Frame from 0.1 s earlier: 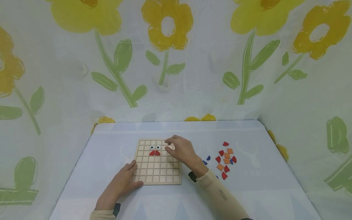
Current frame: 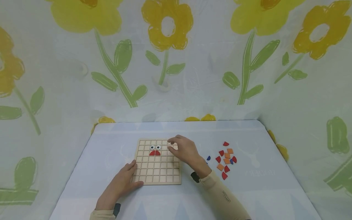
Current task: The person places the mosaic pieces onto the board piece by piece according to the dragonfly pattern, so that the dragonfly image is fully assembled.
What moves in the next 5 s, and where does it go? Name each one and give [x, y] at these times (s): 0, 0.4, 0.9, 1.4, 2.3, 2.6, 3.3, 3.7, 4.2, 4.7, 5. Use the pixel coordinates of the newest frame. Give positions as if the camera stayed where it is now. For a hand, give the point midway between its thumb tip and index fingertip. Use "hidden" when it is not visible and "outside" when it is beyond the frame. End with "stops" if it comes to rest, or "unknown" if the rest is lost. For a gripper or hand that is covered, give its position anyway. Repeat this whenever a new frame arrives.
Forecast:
right hand: [167, 146] [190, 145] [214, 149] [219, 161] [214, 159] stops

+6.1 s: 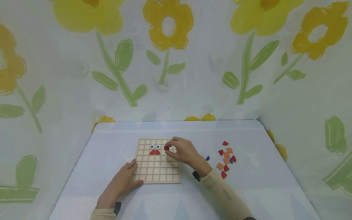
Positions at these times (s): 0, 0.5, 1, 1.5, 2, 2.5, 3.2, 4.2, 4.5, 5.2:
red quarter-circle piece: [167, 148] [153, 143] [151, 156] stops
right hand: [165, 151] [150, 146] [149, 158] [150, 160] [149, 161] [149, 161] [150, 156] [198, 147] [212, 147] [219, 153]

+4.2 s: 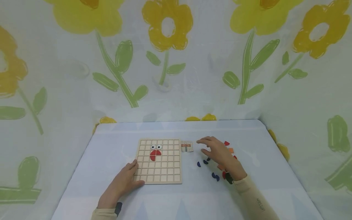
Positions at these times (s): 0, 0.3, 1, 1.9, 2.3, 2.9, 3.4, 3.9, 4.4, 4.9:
red quarter-circle piece: hidden hidden [222, 152] [222, 152] [218, 150] [205, 150] [190, 152] [175, 156] [162, 151] [158, 154]
right hand: [198, 148] [213, 148] [220, 154] [220, 154] [217, 153] [203, 152] [187, 155] [173, 160] [159, 155] [155, 158]

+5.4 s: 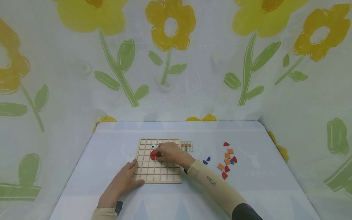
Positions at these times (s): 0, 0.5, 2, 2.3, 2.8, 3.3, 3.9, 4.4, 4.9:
right hand: [155, 159] [155, 159] [168, 150] [185, 145] [214, 143] [229, 146] [231, 150] [229, 152] [229, 153]

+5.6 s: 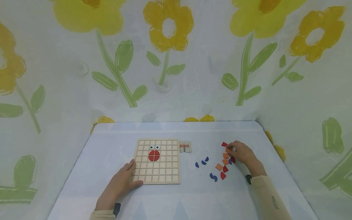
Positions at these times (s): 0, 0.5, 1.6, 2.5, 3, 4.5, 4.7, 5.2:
orange square piece: [228, 150] [228, 150] [214, 147] [174, 150] [164, 149] [163, 153] stops
right hand: [227, 152] [228, 152] [213, 149] [172, 151] [161, 150] [160, 154] [160, 154] [162, 151]

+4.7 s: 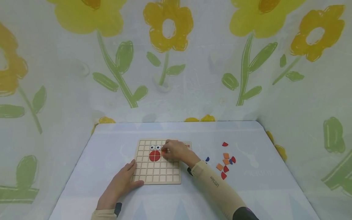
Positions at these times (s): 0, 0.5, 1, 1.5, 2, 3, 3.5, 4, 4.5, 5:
orange square piece: [226, 156] [226, 156] [226, 156] hidden hidden [226, 156] [226, 155] [226, 154] [225, 154] [220, 152]
right hand: [161, 154] [162, 152] [176, 148] [203, 149] [222, 151] [224, 156] [225, 157] [225, 157] [225, 157] [219, 153]

